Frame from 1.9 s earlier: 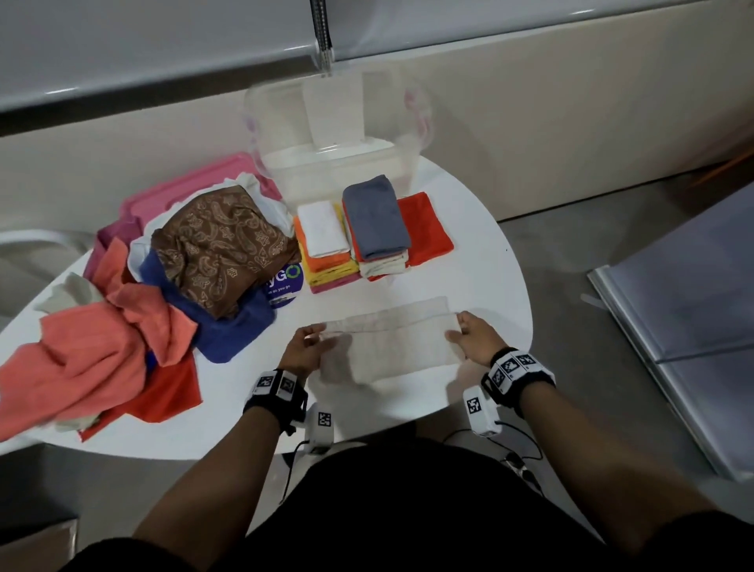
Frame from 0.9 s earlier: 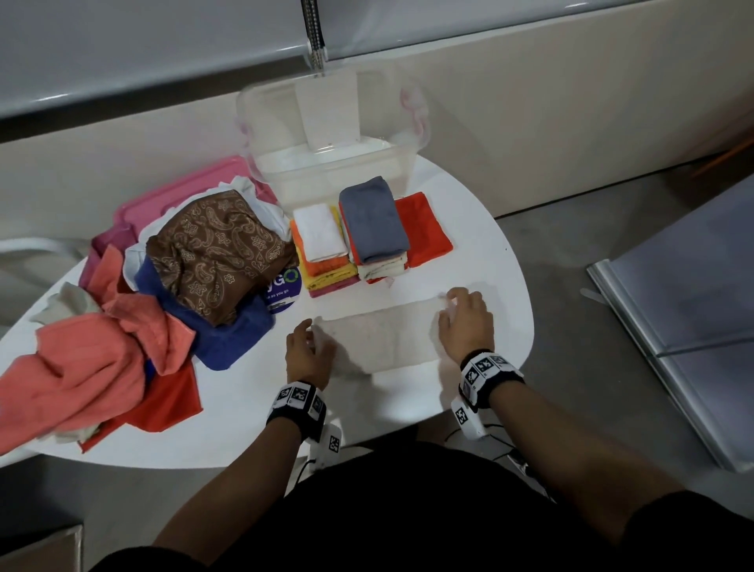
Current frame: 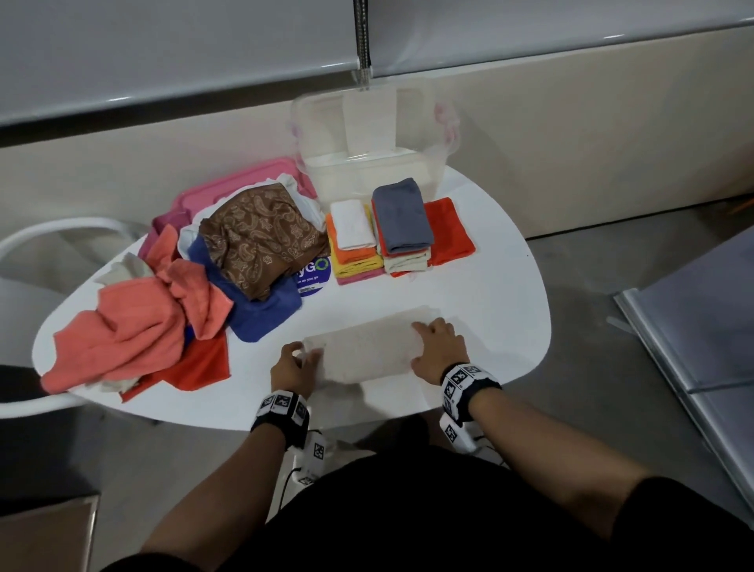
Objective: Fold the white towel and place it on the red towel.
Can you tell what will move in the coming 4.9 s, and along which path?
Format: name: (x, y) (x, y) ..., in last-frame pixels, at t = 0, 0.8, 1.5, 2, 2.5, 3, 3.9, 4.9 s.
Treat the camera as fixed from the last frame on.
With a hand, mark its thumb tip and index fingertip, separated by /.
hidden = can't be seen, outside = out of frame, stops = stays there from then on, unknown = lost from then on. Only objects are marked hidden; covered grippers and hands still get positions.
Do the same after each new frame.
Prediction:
white towel: (369, 347) (388, 334) (411, 327) (411, 326) (417, 314) (416, 325) (469, 219) (445, 215)
left hand: (318, 349)/(302, 347) (348, 338)/(347, 331) (381, 349)/(370, 337) (385, 365)/(395, 333) (402, 306)/(384, 314) (406, 321)/(389, 316) (418, 218)/(418, 208) (416, 223)/(408, 199)
right hand: (416, 359)/(415, 324) (365, 357)/(366, 340) (420, 363)/(405, 340) (422, 345)/(419, 342) (434, 310)/(440, 318) (426, 338)/(444, 344) (477, 201)/(473, 220) (439, 225)/(434, 201)

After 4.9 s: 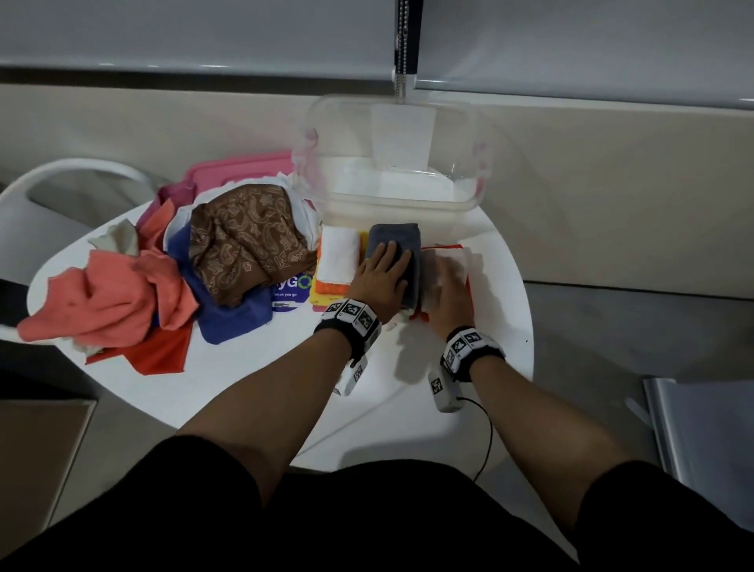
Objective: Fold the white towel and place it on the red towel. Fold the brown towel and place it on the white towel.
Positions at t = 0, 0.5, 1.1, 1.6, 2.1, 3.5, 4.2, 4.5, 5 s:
brown paisley towel: (247, 239) (247, 239) (247, 239) (201, 245) (157, 283) (293, 401) (315, 370) (309, 370) (304, 381)
left hand: (404, 278)/(406, 247) (272, 323)/(272, 309) (206, 249)/(192, 242) (153, 206)/(163, 209) (113, 255)/(137, 252) (232, 434)/(244, 423) (277, 332)/(267, 308) (261, 353)/(265, 332) (253, 419)/(267, 403)
right hand: (434, 283)/(438, 254) (393, 328)/(404, 348) (279, 373)/(278, 372) (226, 335)/(272, 301) (151, 276)/(168, 217) (311, 495)/(309, 478) (369, 370)/(377, 357) (371, 360)/(362, 345) (340, 399)/(337, 381)

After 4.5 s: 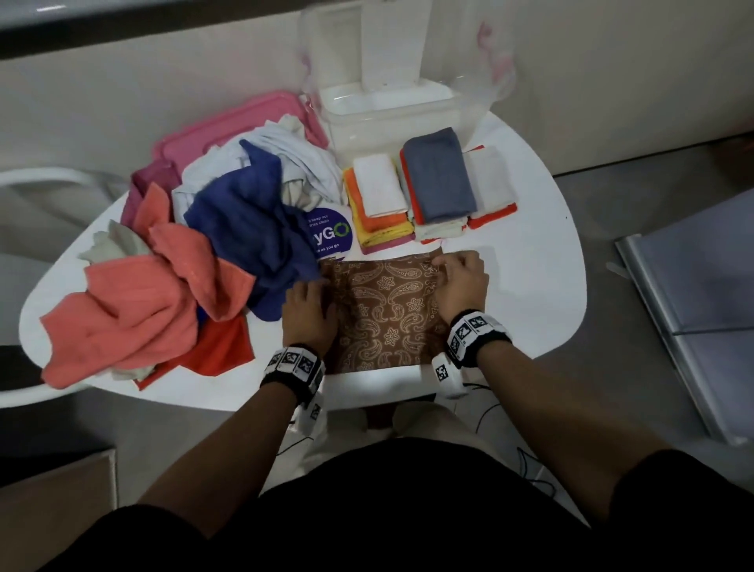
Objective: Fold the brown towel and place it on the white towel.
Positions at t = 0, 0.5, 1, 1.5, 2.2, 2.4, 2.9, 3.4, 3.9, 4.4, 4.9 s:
brown paisley towel: (384, 311) (386, 322) (403, 320) (393, 329) (397, 308) (396, 305) (394, 312) (403, 319) (433, 313) (449, 312) (446, 312)
left hand: (333, 311)/(328, 289) (358, 370)/(361, 354) (343, 393)/(364, 353) (354, 413)/(370, 354) (355, 293)/(347, 302) (350, 294)/(343, 298) (365, 318)/(337, 304) (377, 322)/(355, 303) (414, 319)/(412, 288) (443, 355)/(441, 337) (430, 335)/(422, 330)
right hand: (448, 276)/(434, 266) (433, 322)/(422, 308) (419, 383)/(413, 363) (425, 387)/(424, 382) (448, 290)/(450, 292) (454, 291)/(453, 293) (418, 336)/(414, 310) (449, 316)/(446, 291) (435, 328)/(442, 315) (460, 347)/(449, 338) (470, 335)/(471, 332)

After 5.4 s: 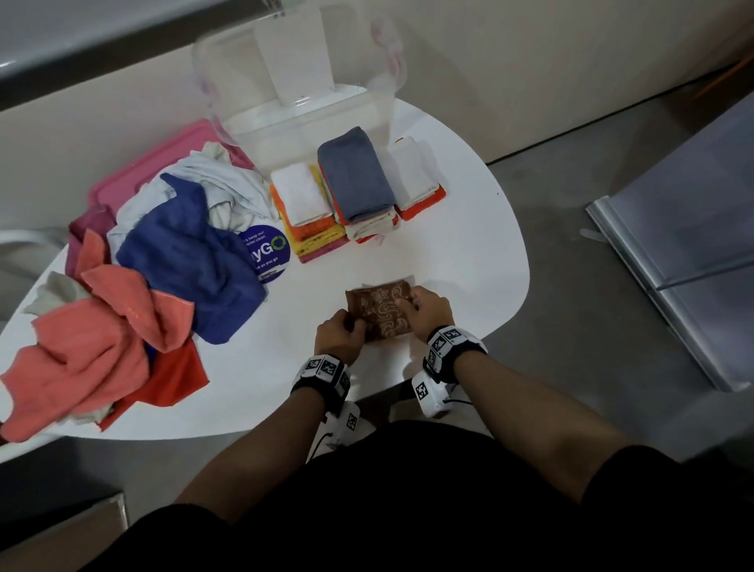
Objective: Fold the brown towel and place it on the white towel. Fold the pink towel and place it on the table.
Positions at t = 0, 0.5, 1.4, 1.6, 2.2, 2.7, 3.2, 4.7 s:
brown paisley towel: (381, 310) (391, 315) (395, 311) (420, 284) (409, 168) stops
coral pink towel: (138, 301) (138, 301) (138, 301) (138, 301) (138, 301) (138, 301) (138, 301) (81, 277)
left hand: (360, 322)/(352, 329) (368, 326)/(352, 324) (399, 295)/(387, 279) (397, 277)/(382, 261) (377, 187)/(358, 161) (376, 188)/(356, 165) (379, 189)/(359, 162) (100, 254)/(87, 268)
right hand: (399, 300)/(409, 307) (415, 305)/(431, 298) (398, 312)/(401, 308) (428, 274)/(426, 275) (423, 172)/(414, 169) (415, 162)/(418, 109) (399, 170)/(387, 151) (194, 347)/(209, 273)

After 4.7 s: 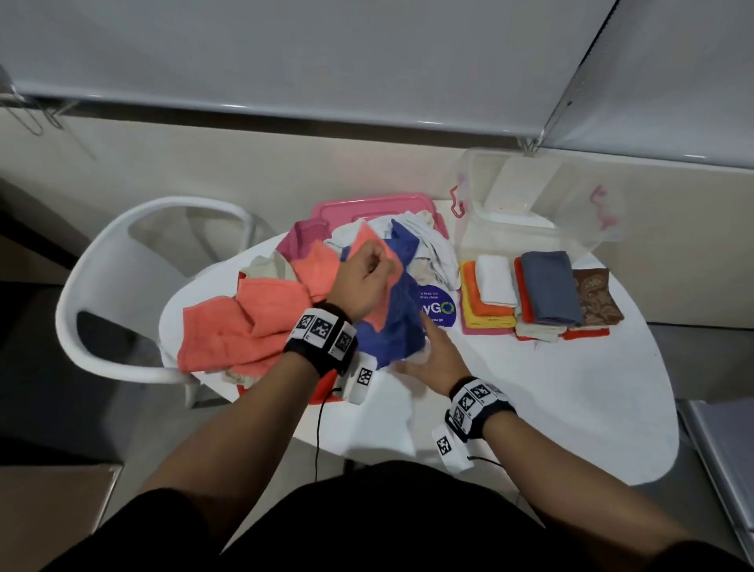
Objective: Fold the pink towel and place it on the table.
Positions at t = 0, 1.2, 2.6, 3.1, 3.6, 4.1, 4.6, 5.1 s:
coral pink towel: (359, 271) (557, 295) (490, 414) (489, 412) (502, 397) (524, 393) (492, 408) (533, 412)
left hand: (390, 262)/(385, 269) (487, 256)/(482, 247) (434, 431)/(433, 416) (424, 381)/(411, 384) (437, 356)/(430, 360) (439, 346)/(442, 347) (434, 401)/(415, 380) (493, 405)/(489, 390)
right hand: (385, 363)/(413, 309) (672, 294)/(670, 270) (568, 450)/(564, 442) (565, 400)/(575, 397) (574, 384)/(580, 385) (616, 372)/(617, 376) (544, 445)/(536, 428) (493, 451)/(487, 405)

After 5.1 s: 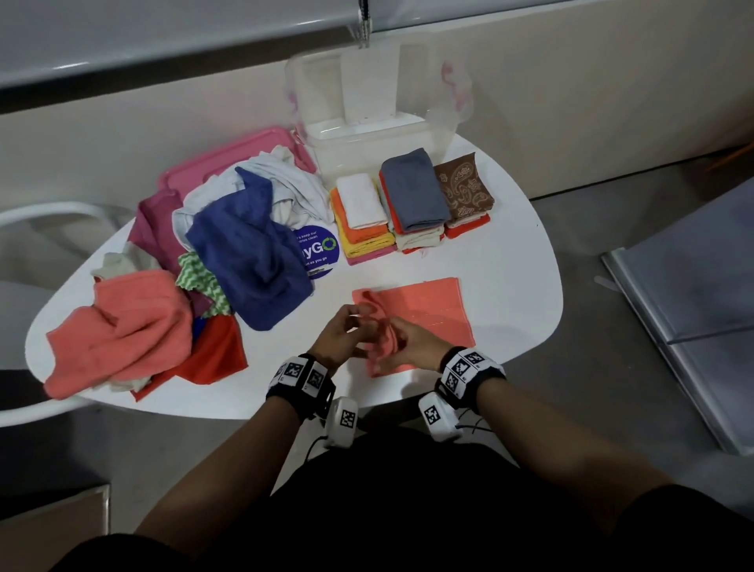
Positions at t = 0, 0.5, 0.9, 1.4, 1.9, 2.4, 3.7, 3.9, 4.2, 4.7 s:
coral pink towel: (412, 321) (418, 325) (423, 318) (427, 323) (429, 319) (430, 307) (464, 282) (501, 270) (496, 260) (493, 256)
left hand: (373, 328)/(370, 314) (369, 309)/(366, 307) (382, 318)/(369, 323) (386, 323)/(382, 323) (397, 318)/(376, 322) (395, 345)/(398, 317) (447, 257)/(433, 259) (452, 254)/(443, 259) (409, 290)/(413, 294) (391, 306)/(397, 308)
right hand: (377, 370)/(373, 328) (390, 349)/(397, 346) (409, 358)/(410, 355) (443, 342)/(438, 337) (422, 374)/(424, 347) (441, 325)/(437, 325) (479, 302)/(467, 292) (502, 281)/(493, 269) (484, 267)/(483, 240) (478, 261)/(478, 238)

